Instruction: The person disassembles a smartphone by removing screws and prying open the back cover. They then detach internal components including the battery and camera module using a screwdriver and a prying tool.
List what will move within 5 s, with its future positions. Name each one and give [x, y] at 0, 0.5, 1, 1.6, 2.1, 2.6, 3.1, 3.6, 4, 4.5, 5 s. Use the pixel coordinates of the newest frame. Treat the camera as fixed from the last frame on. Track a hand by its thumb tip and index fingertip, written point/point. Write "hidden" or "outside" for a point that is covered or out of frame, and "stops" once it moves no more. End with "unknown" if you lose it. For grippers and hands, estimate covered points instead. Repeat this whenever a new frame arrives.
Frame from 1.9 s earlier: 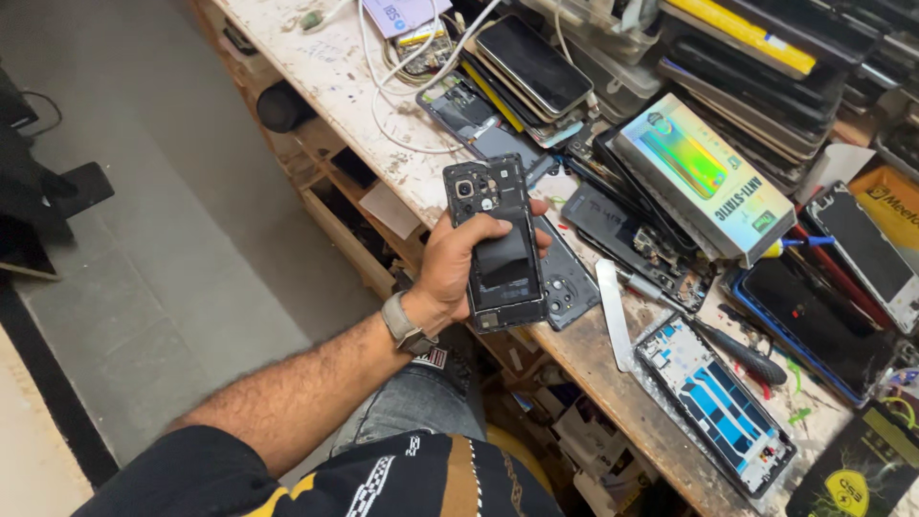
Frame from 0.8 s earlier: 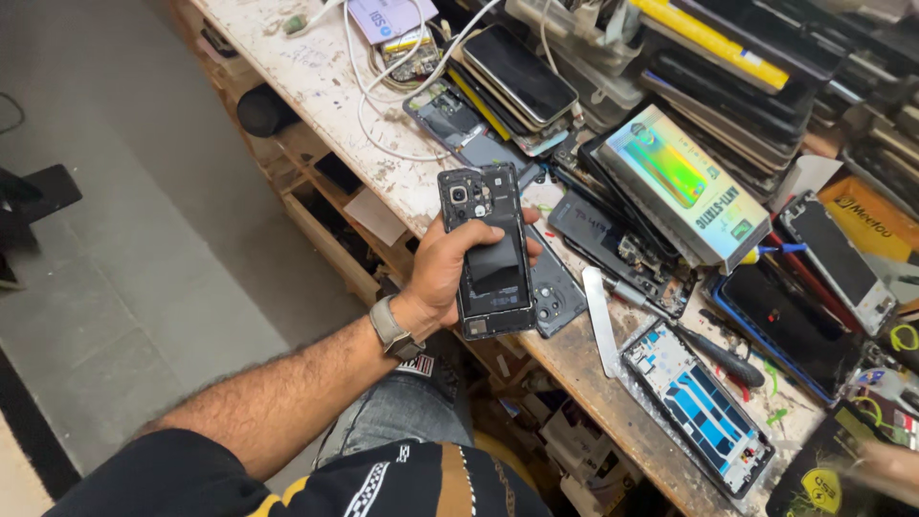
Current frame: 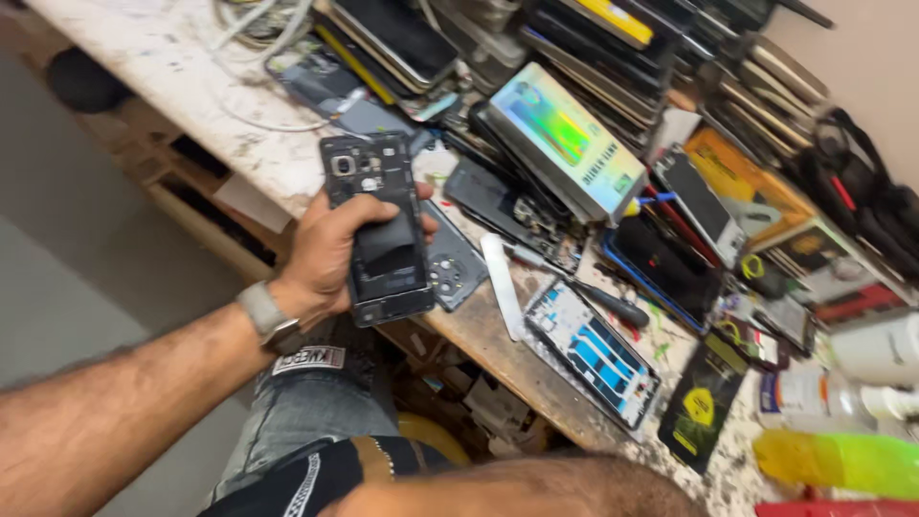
black smartphone with exposed internals: [376, 228] [375, 222] [379, 226] [383, 228] [417, 267] [427, 282] [369, 272] [422, 289] [418, 285] [385, 259] [382, 252]
silver precision screwdriver: [531, 257] [531, 257] [524, 247] [550, 224] [546, 237] [518, 232] [495, 234] [488, 237] [476, 242] [483, 232] [500, 230]
left hand: [387, 203]/[414, 176] [380, 203]/[409, 174] [384, 206]/[412, 175] [387, 202]/[419, 182] [429, 232]/[468, 217] [439, 249]/[467, 260] [371, 225]/[423, 220] [431, 249]/[461, 265] [434, 245]/[460, 258] [393, 212]/[420, 229] [387, 178]/[426, 209]

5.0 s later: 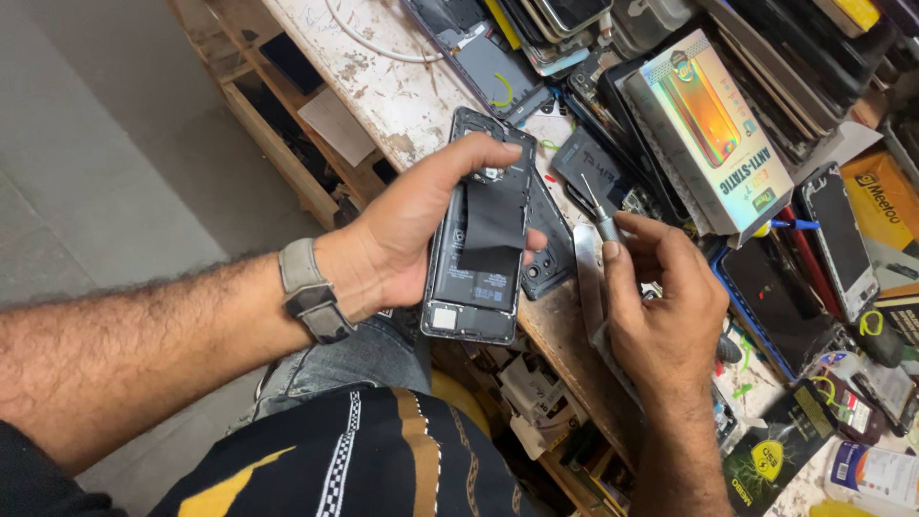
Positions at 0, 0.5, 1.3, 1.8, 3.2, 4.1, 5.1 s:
black smartphone with exposed internals: [478, 227] [488, 251] [525, 296] [521, 296] [505, 292] stops
silver precision screwdriver: [609, 231] [650, 247] [629, 253] [620, 252] [622, 236] [607, 240] [659, 254]
left hand: [512, 146]/[536, 188] [465, 117]/[562, 183] [517, 179]/[602, 198] [522, 186]/[602, 204] [494, 173]/[576, 194] [503, 185]/[581, 206] [492, 171]/[573, 199]
right hand: [613, 246]/[626, 223] [649, 252]/[663, 225] [637, 260]/[652, 249] [634, 257]/[648, 241] [614, 236]/[626, 217] [589, 232]/[604, 220] [649, 249]/[662, 243]

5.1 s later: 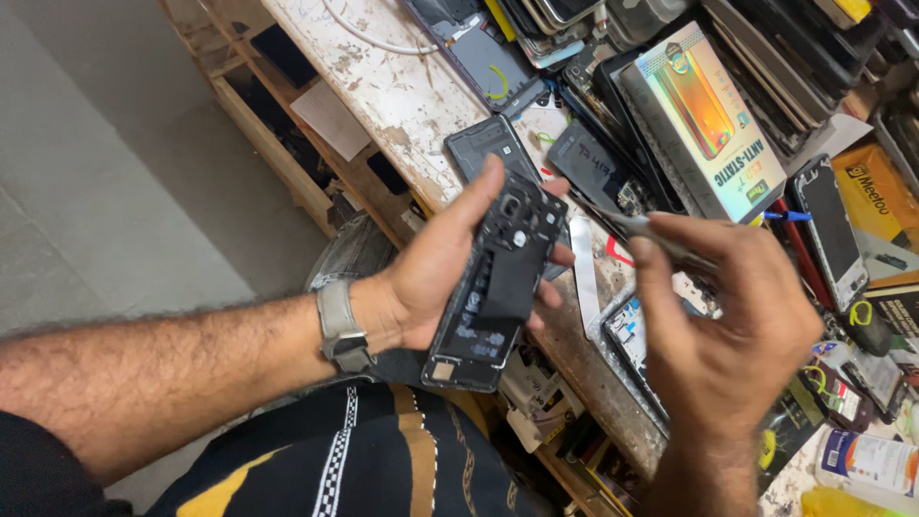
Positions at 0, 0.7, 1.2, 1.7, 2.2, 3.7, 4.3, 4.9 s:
black smartphone with exposed internals: [497, 281] [463, 250] [472, 247] [480, 253] [487, 264] [518, 271] [529, 282] [525, 287]
silver precision screwdriver: [661, 240] [629, 257] [620, 225] stops
flat metal prying tool: [586, 277] [586, 277] [588, 262] [588, 261] [611, 234] [612, 260] [595, 262] [583, 263]
left hand: [485, 157]/[569, 184] [418, 125]/[524, 177] [417, 121]/[528, 168] [428, 129]/[535, 170] [445, 140]/[543, 188] [543, 220]/[567, 222] [551, 236]/[569, 234] [546, 241]/[563, 238]
right hand: [649, 235]/[662, 228] [607, 259]/[642, 259] [587, 262]/[610, 238] [581, 265]/[608, 227] [621, 222]/[626, 204] [613, 251]/[610, 250] [598, 253]/[603, 262] [587, 247]/[589, 259]

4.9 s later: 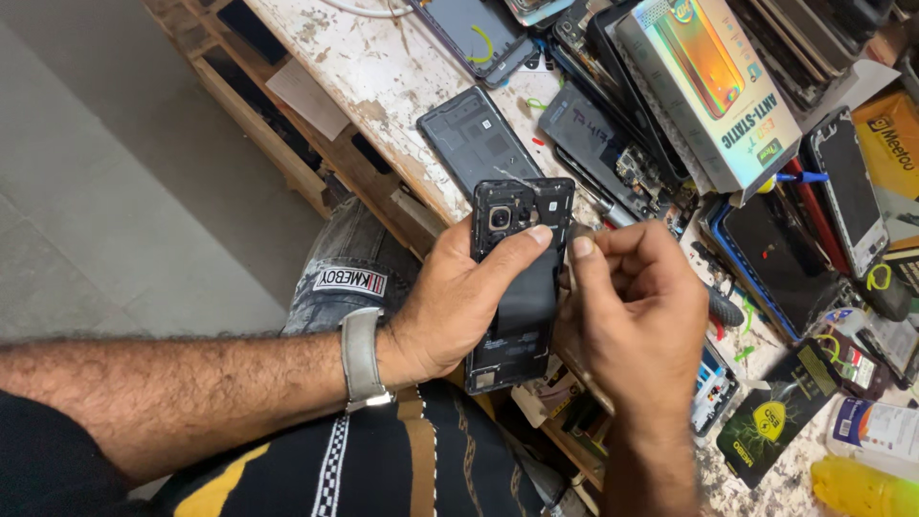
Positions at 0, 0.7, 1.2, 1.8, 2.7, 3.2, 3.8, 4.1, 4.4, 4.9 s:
black smartphone with exposed internals: [517, 286] [521, 282] [524, 286] [517, 296] [500, 268] [495, 269] [495, 272] [497, 271] [500, 278] [500, 279]
silver precision screwdriver: [620, 217] [620, 217] [620, 217] [620, 217] [620, 217] [620, 217] [638, 221] [680, 219] [651, 221] [631, 220]
flat metal prying tool: [576, 266] [600, 282] [603, 261] [615, 290] [658, 241] [609, 262] [614, 268] stops
left hand: [538, 237]/[557, 231] [544, 231]/[570, 230] [547, 243]/[574, 234] [547, 252]/[572, 253] [525, 219]/[549, 218] [520, 210]/[546, 210] [472, 157]/[546, 196] [455, 141]/[559, 160] [464, 148]/[564, 164] [471, 154]/[563, 168]
right hand: [583, 240]/[586, 252] [607, 245]/[614, 253] [610, 225]/[618, 237] [610, 233]/[614, 243] [660, 215]/[662, 219] [620, 240]/[638, 239] [635, 229]/[653, 215] [676, 222]/[685, 209] [667, 224]/[673, 213] [638, 210]/[649, 203]

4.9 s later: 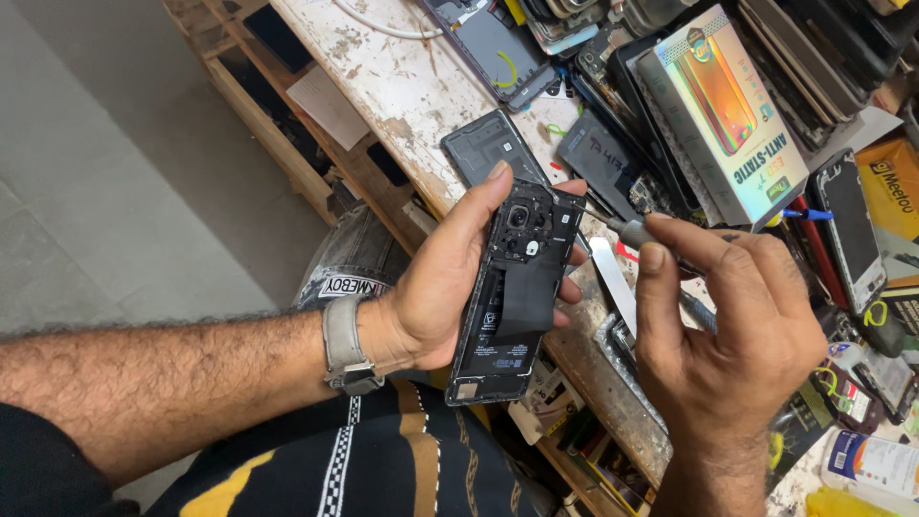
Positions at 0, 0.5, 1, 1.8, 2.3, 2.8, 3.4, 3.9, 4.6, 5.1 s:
black smartphone with exposed internals: [515, 293] [515, 291] [515, 286] [514, 287] [533, 290] [574, 301] [524, 235] [529, 248] [524, 224] [569, 273]
silver precision screwdriver: [652, 243] [649, 238] [681, 255] [642, 265] [634, 254] [634, 254] [634, 254] [634, 254] [634, 254] [658, 273]
left hand: [496, 170]/[582, 188] [498, 171]/[582, 187] [486, 159]/[581, 181] [483, 152]/[586, 183] [510, 157]/[616, 193] [593, 169]/[656, 213] [563, 170]/[586, 221] [566, 186]/[608, 195] [471, 97]/[585, 108] [533, 149]/[618, 167]
right hand: [656, 233]/[668, 227] [651, 247]/[660, 231] [678, 266]/[694, 249] [633, 271]/[660, 277] unknown

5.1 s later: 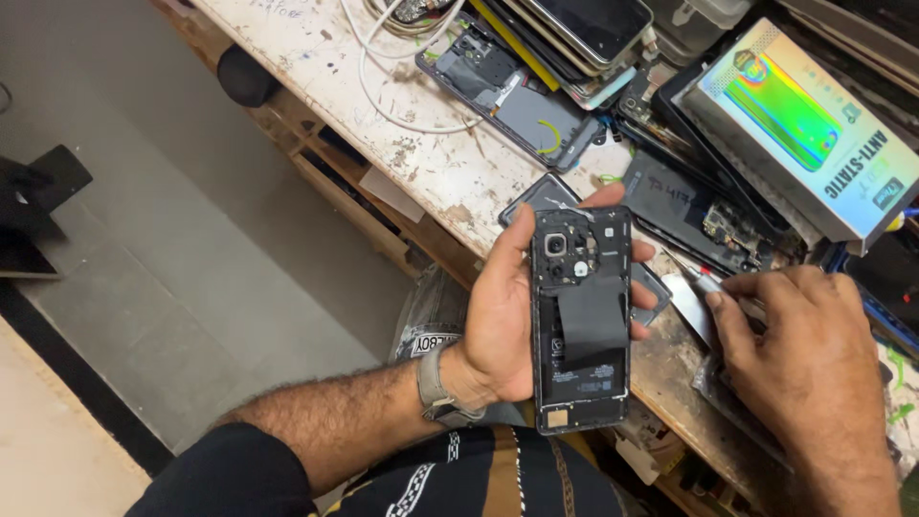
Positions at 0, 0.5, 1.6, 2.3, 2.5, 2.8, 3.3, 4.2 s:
black smartphone with exposed internals: [582, 319] [600, 334] [597, 332] [609, 336] [693, 344] [664, 330] [613, 306] [601, 344]
silver precision screwdriver: [722, 294] [847, 298] hidden hidden hidden hidden hidden [821, 286]
left hand: [518, 207]/[611, 203] [547, 215]/[638, 214] [552, 202]/[651, 191] [562, 201]/[663, 186] [626, 221]/[737, 216] [722, 129]/[859, 131] [570, 149]/[678, 122] [557, 238]/[638, 221]
right hand: [718, 306]/[738, 294] [831, 306]/[843, 286] [867, 327]/[862, 312] [631, 353]/[613, 368] [681, 299]/[654, 320] [891, 260]/[832, 297] outside [842, 282]/[858, 262]

